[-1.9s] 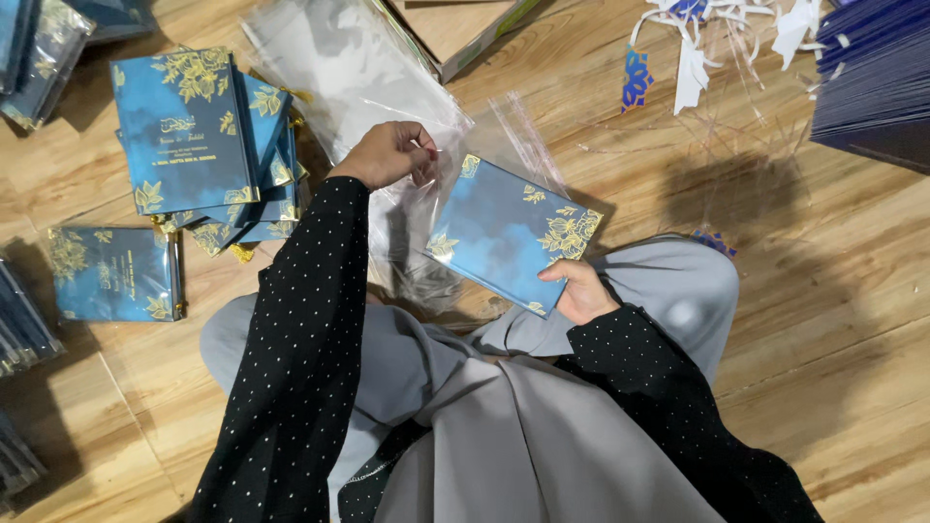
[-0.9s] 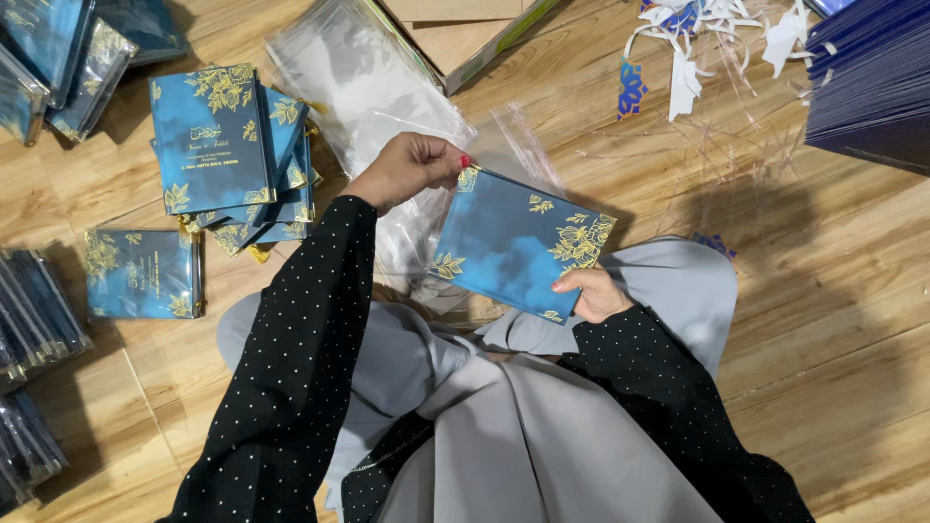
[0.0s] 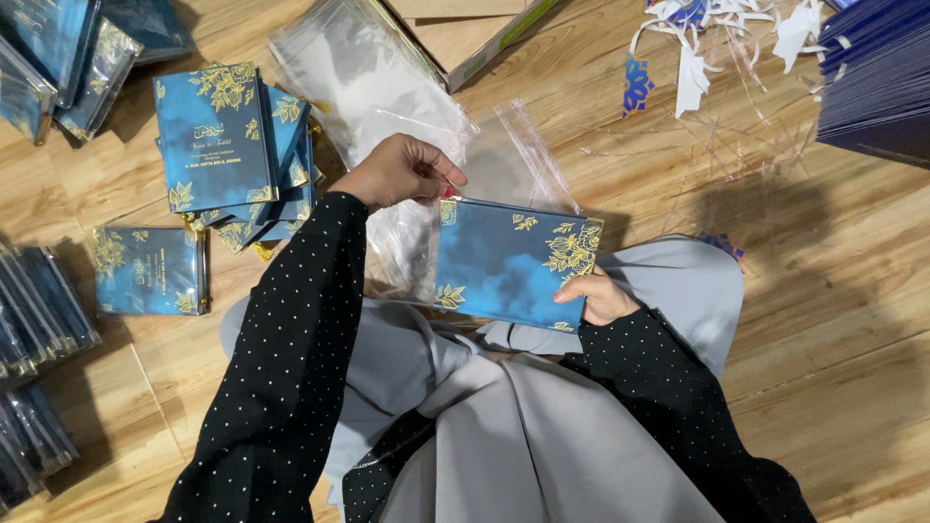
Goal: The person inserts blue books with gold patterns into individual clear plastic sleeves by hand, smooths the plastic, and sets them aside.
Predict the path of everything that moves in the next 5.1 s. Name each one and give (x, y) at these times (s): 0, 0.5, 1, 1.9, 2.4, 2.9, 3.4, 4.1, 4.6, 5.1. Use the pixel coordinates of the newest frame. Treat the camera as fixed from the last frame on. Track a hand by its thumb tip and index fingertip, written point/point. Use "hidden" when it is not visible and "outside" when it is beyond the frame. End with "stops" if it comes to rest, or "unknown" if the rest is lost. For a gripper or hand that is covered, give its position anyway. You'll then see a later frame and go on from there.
blue book with gold floral pattern: (517, 264) (521, 262) (513, 266) (519, 264) (515, 269) (514, 277) (510, 278) (491, 287) (496, 287) (504, 281)
left hand: (450, 194)/(460, 180) (473, 192)/(487, 178) (459, 197)/(461, 176) (458, 202)/(463, 196) (474, 195)/(474, 194) (463, 217)/(465, 212) (457, 211)/(458, 200) (439, 209)/(451, 190) (428, 234)/(428, 229) (434, 222)/(429, 221)
right hand: (560, 292)/(545, 256) (564, 293)/(546, 252) (555, 293)/(539, 259) (563, 290)/(543, 252) (559, 293)/(542, 263) (559, 299)/(541, 271) (556, 299)/(538, 270) (539, 302)/(521, 280) (548, 305)/(530, 281) (550, 301)/(531, 270)

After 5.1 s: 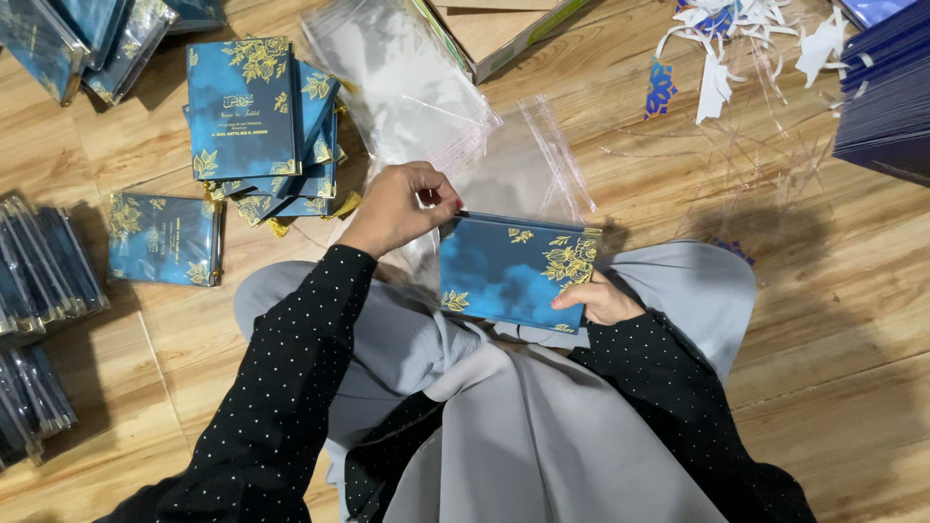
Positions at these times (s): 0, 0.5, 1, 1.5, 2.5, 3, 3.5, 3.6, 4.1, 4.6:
blue book with gold floral pattern: (519, 272) (519, 271) (525, 269) (521, 271) (505, 213) (503, 212) (497, 216) (500, 219) (504, 236) (503, 237)
clear plastic sleeve: (430, 153) (430, 153) (430, 153) (430, 153) (430, 153) (430, 153) (430, 153) (430, 153) (439, 175) (442, 166)
left hand: (456, 208)/(451, 206) (455, 206)/(451, 207) (457, 203)/(451, 204) (461, 204)/(453, 206) (535, 169)/(528, 147) (450, 198)/(442, 202) (451, 213)/(448, 224) (453, 220)/(454, 228) (454, 236)/(439, 224) (470, 194)/(455, 175)
right hand: (562, 296)/(544, 265) (564, 296)/(547, 264) (566, 291)/(548, 261) (562, 293)/(545, 262) (510, 240)/(505, 220) (495, 234)/(510, 244) (520, 207)/(537, 188) (520, 208)/(538, 185) (524, 213)/(540, 202) (538, 205)/(533, 196)

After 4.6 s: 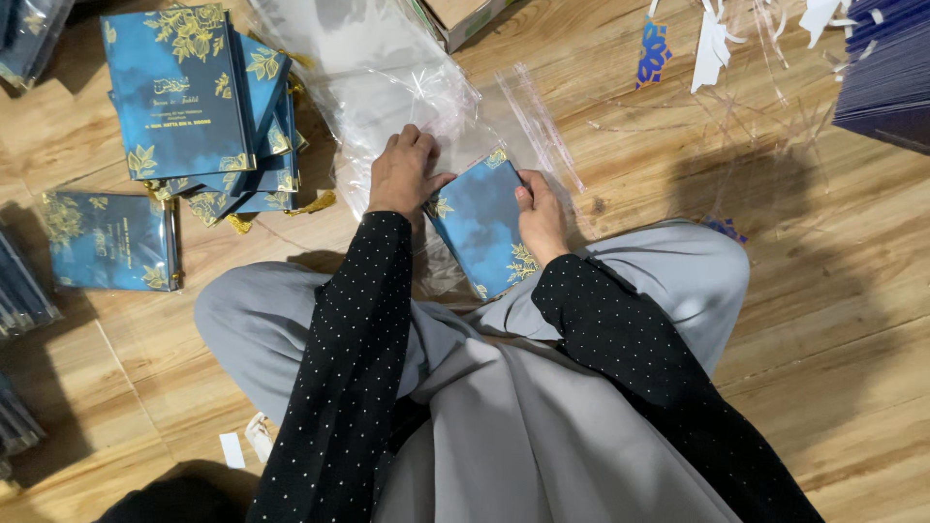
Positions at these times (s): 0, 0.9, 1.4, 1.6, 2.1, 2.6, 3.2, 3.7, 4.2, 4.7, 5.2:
blue book with gold floral pattern: (487, 224) (486, 216) (485, 216) (485, 216) (489, 217) (488, 221) (490, 210) (495, 202) (537, 228) stops
clear plastic sleeve: (414, 157) (411, 144) (422, 134) (424, 134) (431, 133) (435, 134) (464, 135) (482, 126) (514, 172) (516, 175) (530, 151)
left hand: (449, 177)/(432, 157) (443, 170)/(439, 167) (472, 164)/(456, 153) (466, 157)/(457, 157) (475, 157)/(469, 152) (474, 152)/(468, 150) (469, 172)/(448, 156) (442, 169)/(434, 169) (479, 217)/(472, 215) (475, 196)/(468, 183) (478, 192)/(464, 187)
right hand: (523, 188)/(517, 178) (521, 183)/(522, 165) (509, 184)/(509, 170) (510, 185)/(509, 171) (510, 182)/(508, 170) (502, 186)/(500, 175) (512, 182)/(513, 159) (547, 173)/(545, 153) (573, 186)/(574, 181) (578, 189)/(581, 184) (590, 188)/(604, 173)

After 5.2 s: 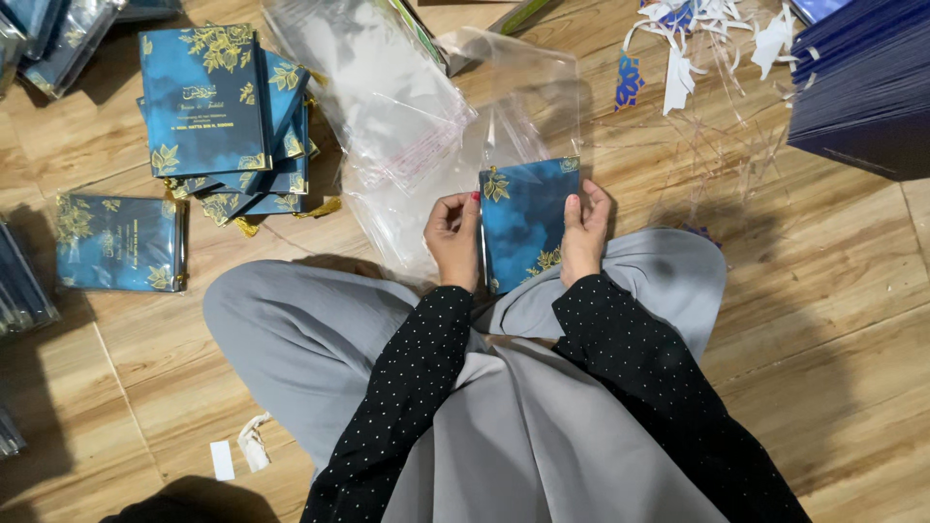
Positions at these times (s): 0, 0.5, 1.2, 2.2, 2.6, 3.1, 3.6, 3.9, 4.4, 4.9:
blue book with gold floral pattern: (529, 224) (518, 224) (508, 231) (501, 228) (504, 235) (511, 239) (509, 237) (513, 235) (516, 238) (527, 202)
clear plastic sleeve: (523, 150) (509, 161) (504, 160) (496, 155) (498, 168) (514, 182) (511, 180) (513, 178) (516, 193) (526, 193)
left hand: (475, 192)/(461, 188) (470, 183)/(458, 183) (474, 193)/(461, 187) (452, 181)/(432, 169) (465, 204)/(454, 186) (463, 202)/(455, 192) (453, 195)/(449, 195) (449, 198)/(452, 198) (480, 212)/(477, 211) (479, 194)/(468, 175)
right hand: (576, 194)/(588, 181) (565, 204)/(587, 183) (551, 200)/(549, 198) (540, 205)/(535, 212) (553, 186)/(548, 183) (560, 194)/(559, 194) (558, 195)/(561, 191) (567, 183)/(567, 179) (543, 198)/(549, 188) (566, 190)/(574, 175)

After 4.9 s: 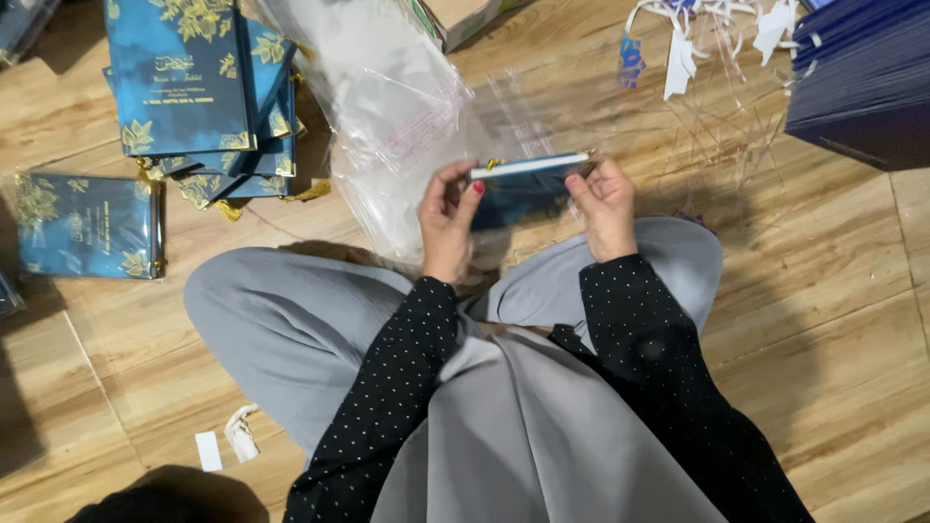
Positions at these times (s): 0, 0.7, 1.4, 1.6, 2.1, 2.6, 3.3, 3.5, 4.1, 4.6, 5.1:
blue book with gold floral pattern: (529, 190) (517, 158) (519, 152) (522, 172) (527, 172) (525, 165) (522, 160) (516, 161) (519, 218) (505, 242) (513, 256)
clear plastic sleeve: (527, 182) (517, 164) (519, 155) (522, 172) (527, 172) (524, 175) (521, 172) (516, 170) (519, 225) (505, 245) (513, 256)
left hand: (481, 182)/(470, 162) (494, 179)/(464, 131) (497, 153)/(480, 125) (496, 184)/(484, 159) (513, 183)/(502, 141) (498, 181)/(492, 156) (497, 180)/(481, 131) (486, 180)/(478, 172) (467, 206)/(468, 193) (463, 214)/(468, 206) (480, 249)/(478, 249)
right hand: (568, 179)/(576, 163) (538, 176)/(546, 171) (540, 171)/(556, 155) (544, 178)/(558, 165) (548, 183)/(566, 156) (540, 186)/(559, 176) (535, 183)/(559, 165) (543, 184)/(559, 175) (550, 221)/(558, 208) (541, 219)/(533, 222) (538, 255)/(549, 255)

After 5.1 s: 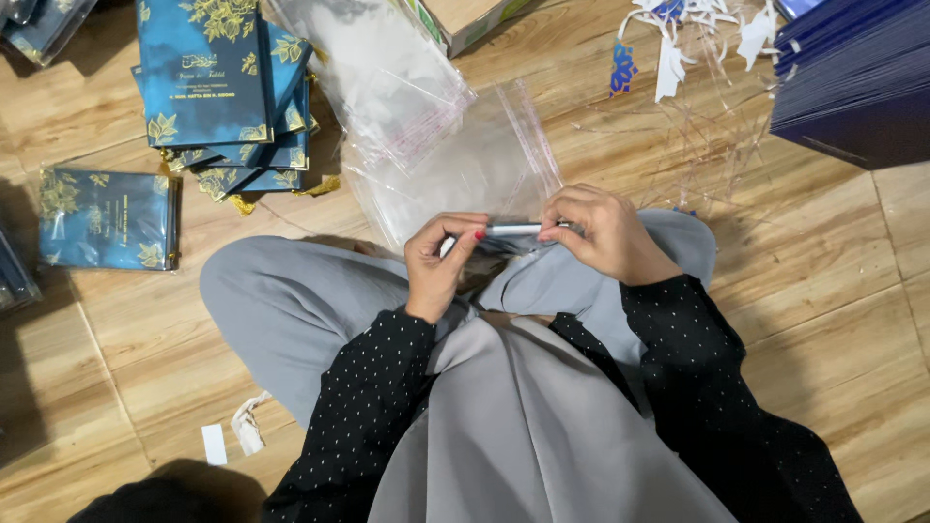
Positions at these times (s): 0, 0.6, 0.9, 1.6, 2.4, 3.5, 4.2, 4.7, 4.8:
blue book with gold floral pattern: (516, 235) (504, 228) (499, 223) (496, 227) (502, 238) (504, 79) (488, 156) stops
clear plastic sleeve: (516, 235) (504, 225) (499, 217) (496, 217) (502, 220) (508, 62) (489, 171) stops
left hand: (484, 229)/(483, 229) (489, 242)/(471, 204) (469, 211)/(464, 197) (445, 194)/(436, 195) (443, 188)/(447, 198) (438, 32)/(442, 54) (445, 189)/(446, 188) (413, 208)/(439, 235) (437, 213)/(451, 241)
right hand: (539, 235)/(549, 234) (550, 220)/(561, 214) (536, 209)/(546, 187) (558, 171)/(563, 170) (571, 175)/(566, 178) (596, 35)/(595, 39) (546, 180)/(544, 180) (545, 229)/(544, 229) (543, 243)/(545, 243)

